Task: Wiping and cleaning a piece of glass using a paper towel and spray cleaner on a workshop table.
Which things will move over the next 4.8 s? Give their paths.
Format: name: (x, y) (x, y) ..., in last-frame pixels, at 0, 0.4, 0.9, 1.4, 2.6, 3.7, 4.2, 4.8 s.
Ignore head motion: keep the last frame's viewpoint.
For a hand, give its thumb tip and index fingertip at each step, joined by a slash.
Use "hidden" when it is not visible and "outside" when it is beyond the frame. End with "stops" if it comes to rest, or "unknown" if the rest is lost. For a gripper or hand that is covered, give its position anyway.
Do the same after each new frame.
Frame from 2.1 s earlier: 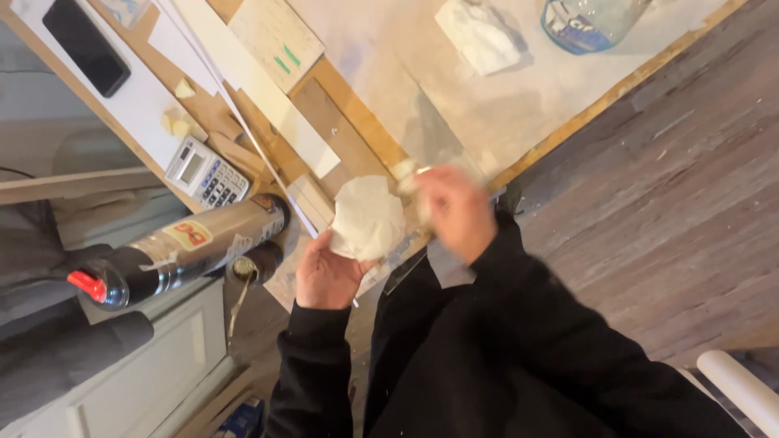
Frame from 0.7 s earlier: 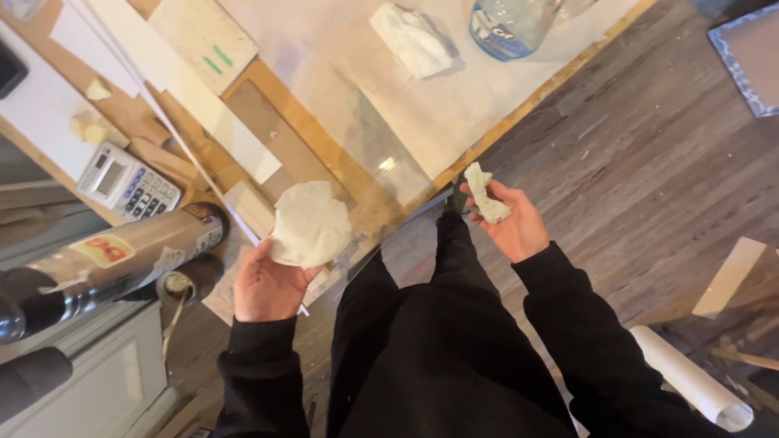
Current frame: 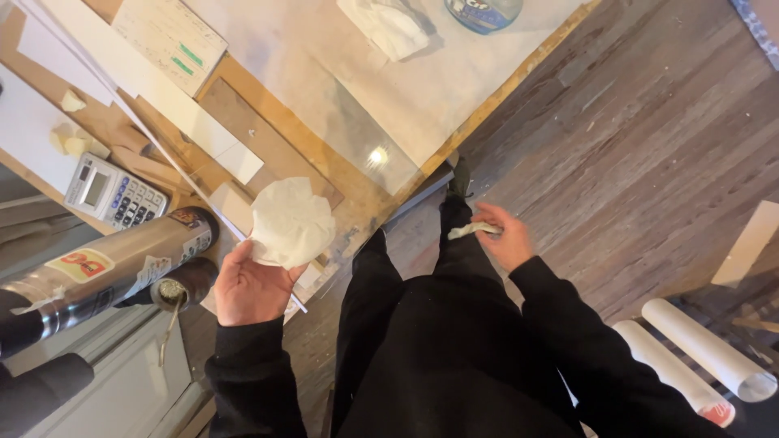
clear glass pane: (335, 176) (323, 180) (328, 184) (313, 184) (316, 183) (311, 181) stops
rounded white paper towel: (292, 223) (286, 223) (296, 218) (293, 218) (294, 218) (291, 217) (290, 215) (269, 221)
folded white paper towel: (386, 24) (386, 24) (356, 46) (272, 112) (296, 108) (349, 111) (279, 159) (242, 189)
right hand: (475, 231)/(475, 201) (437, 167)/(438, 155) (368, 62)/(356, 35) (287, 138)/(273, 125) (310, 125)/(286, 103) (358, 113)/(342, 93) (308, 173)/(287, 152) (274, 217)/(251, 202)

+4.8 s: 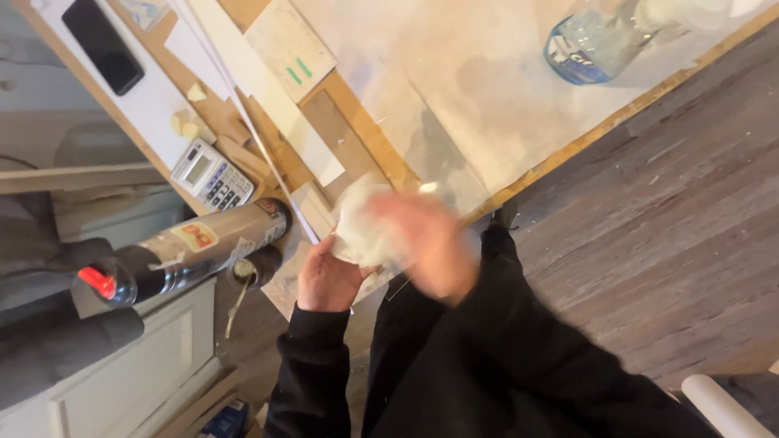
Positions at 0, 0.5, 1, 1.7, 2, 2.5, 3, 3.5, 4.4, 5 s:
rounded white paper towel: (360, 224) (376, 220) (366, 226) (376, 217) (377, 224) stops
folded white paper towel: (371, 201) (309, 288) (403, 208) (340, 321) (492, 222) (482, 164) (439, 203) (473, 182) (358, 308) (381, 267)
left hand: (336, 234)/(353, 208) (338, 244)/(346, 229) (330, 240)/(347, 219) (333, 237)/(353, 218) (336, 237)/(358, 213) (332, 238)/(354, 214) (340, 237)/(363, 213) (337, 237)/(358, 216) (335, 240)/(359, 224) (328, 247)/(346, 237)
right hand: (384, 227)/(368, 211) (341, 300)/(322, 291) (407, 239)/(392, 228) (375, 321)/(355, 310) (506, 215)/(489, 195) (485, 169)/(489, 152) (447, 225)/(441, 213) (475, 208)/(473, 192) (398, 299)/(388, 284) (402, 260)/(387, 249)

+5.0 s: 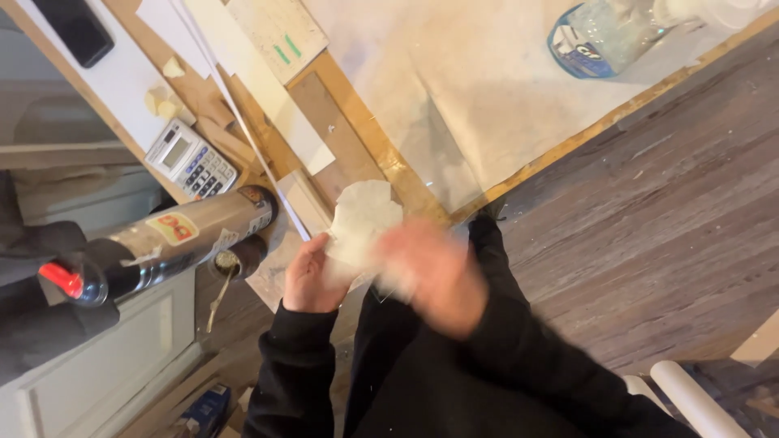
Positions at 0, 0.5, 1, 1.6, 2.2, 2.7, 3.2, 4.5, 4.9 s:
clear glass pane: (396, 192) (392, 196) (392, 195) (401, 187) (395, 189) (398, 194) (392, 196) (374, 195) (385, 201)
rounded white paper towel: (365, 219) (364, 225) (354, 243) (363, 226) (346, 223) (365, 224) (368, 227) hidden (348, 240)
folded white paper towel: (371, 268) (254, 307) (299, 175) (491, 92) (500, 76) stops
loose crumpled paper towel: hidden hidden hidden outside outside (450, 137) (428, 117) (237, 220) (322, 139)
left hand: (314, 244)/(333, 233) (326, 239)/(343, 217) (330, 242)/(347, 218) (319, 241)/(341, 223) (302, 235)/(315, 222) (320, 235)/(340, 214) (326, 237)/(347, 216) (300, 234)/(301, 207) (312, 238)/(312, 211)
right hand: (393, 260)/(378, 249) (302, 289)/(284, 274) (332, 187)/(321, 167) (494, 101)/(511, 68) outside (471, 133)/(465, 120) (439, 123)/(431, 111) (309, 206)/(269, 185) (345, 161)/(329, 144)

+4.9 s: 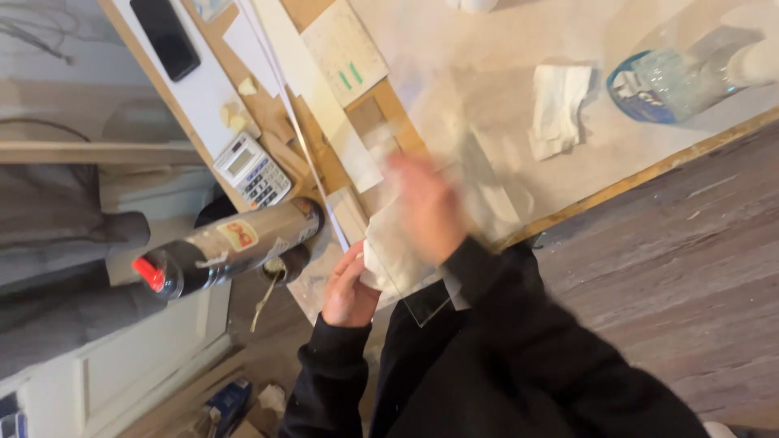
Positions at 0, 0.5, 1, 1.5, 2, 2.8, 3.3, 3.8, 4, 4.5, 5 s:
rounded white paper towel: (392, 253) (396, 245) (393, 244) (391, 249) (398, 251) (396, 227) (376, 276) (390, 250) (379, 233) (385, 246) (385, 245)
loose crumpled paper towel: (383, 158) (434, 150) (451, 132) (462, 126) (488, 139) (335, 256) (355, 212) (437, 208) (361, 279) (352, 331) (375, 351)
left hand: (358, 248)/(361, 222) (363, 253)/(370, 230) (359, 257)/(367, 229) (354, 262)/(363, 231) (356, 262)/(371, 234) (342, 263)/(360, 242) (343, 264)/(367, 240) (327, 259)/(358, 236) (307, 262)/(343, 245) (296, 254)/(355, 242) (293, 254)/(356, 240)
right hand: (400, 179)/(387, 161) (439, 157)/(423, 143) (464, 148)/(453, 131) (472, 135)/(460, 120) (500, 154)/(488, 138) (376, 259)/(353, 244) (385, 228)/(365, 205) (447, 218)/(435, 201) (408, 281)/(391, 264) (402, 301)/(375, 299) (403, 320)/(390, 313)

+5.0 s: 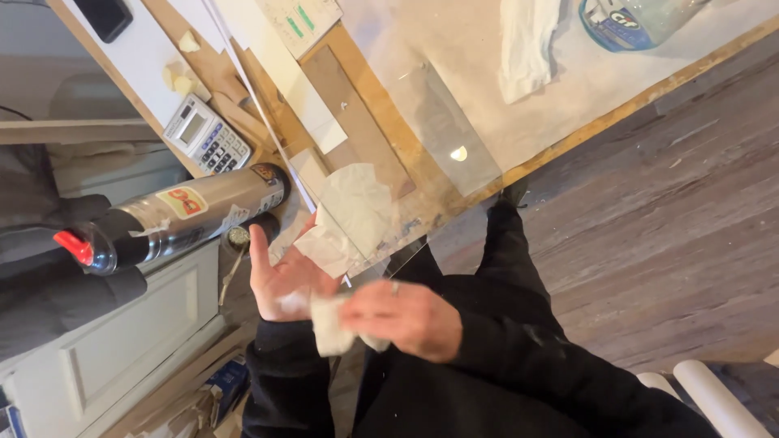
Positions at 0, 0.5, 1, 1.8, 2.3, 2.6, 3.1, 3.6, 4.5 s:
clear glass pane: (399, 170) (398, 172) (383, 176) (394, 172) (380, 172) (370, 171) (377, 178) (375, 177) (381, 171)
rounded white paper towel: (351, 217) (349, 218) (324, 213) (330, 203) (329, 202) (328, 225) (337, 209) (326, 204) (335, 203)
loose crumpled paper towel: (337, 324) (347, 346) (478, 240) (435, 143) (418, 120) (268, 143) (333, 101) (407, 91) (446, 117)
left hand: (250, 232)/(320, 214) (266, 227)/(319, 210) (297, 230)/(302, 215) (315, 208)/(312, 207) (315, 220)/(310, 208) (316, 224)/(311, 210) (330, 233)/(325, 216) (320, 225)/(315, 209) (322, 227)/(319, 209)
right hand: (371, 291)/(357, 285) (383, 318)/(367, 319) (500, 232)/(484, 231) (458, 138)/(462, 121) (434, 132)/(435, 113) (315, 150)/(297, 135) (363, 125)/(351, 110) (384, 128)/(382, 105) (429, 154)/(422, 133)

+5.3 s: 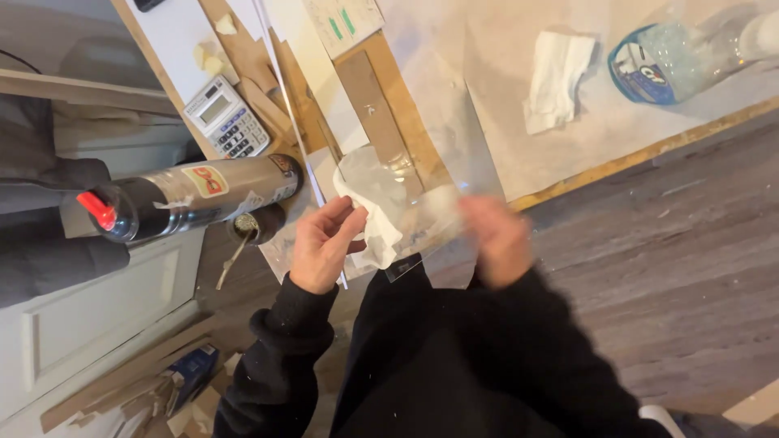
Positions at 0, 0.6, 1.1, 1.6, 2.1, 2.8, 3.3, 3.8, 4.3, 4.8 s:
clear glass pane: (411, 180) (415, 178) (420, 181) (421, 176) (413, 179) (416, 174) (416, 183) (418, 185) (427, 181) (416, 240)
rounded white paper towel: (370, 204) (376, 203) (377, 201) (374, 198) (364, 204) (373, 197) (365, 212) (371, 204) (381, 195) (351, 262)
loose crumpled paper towel: (438, 213) (447, 237) (412, 256) (499, 174) (463, 202) (580, 285) (567, 266) (570, 266) (584, 263) (648, 237)
left hand: (363, 214)/(357, 200) (366, 210)/(360, 199) (366, 210)/(358, 198) (359, 217)/(351, 202) (356, 218)/(347, 202) (358, 213)/(354, 199) (341, 217)/(340, 214) (343, 199)/(341, 192) (373, 187)/(376, 197) (335, 273)/(340, 255)
right hand: (456, 228)/(443, 213) (453, 234)/(430, 236) (436, 225)/(414, 224) (493, 202)/(485, 190) (474, 212)/(461, 199) (587, 303)/(589, 284) (577, 282)/(578, 261) (581, 283)/(581, 264) (595, 280)/(596, 259) (662, 263)/(661, 229)

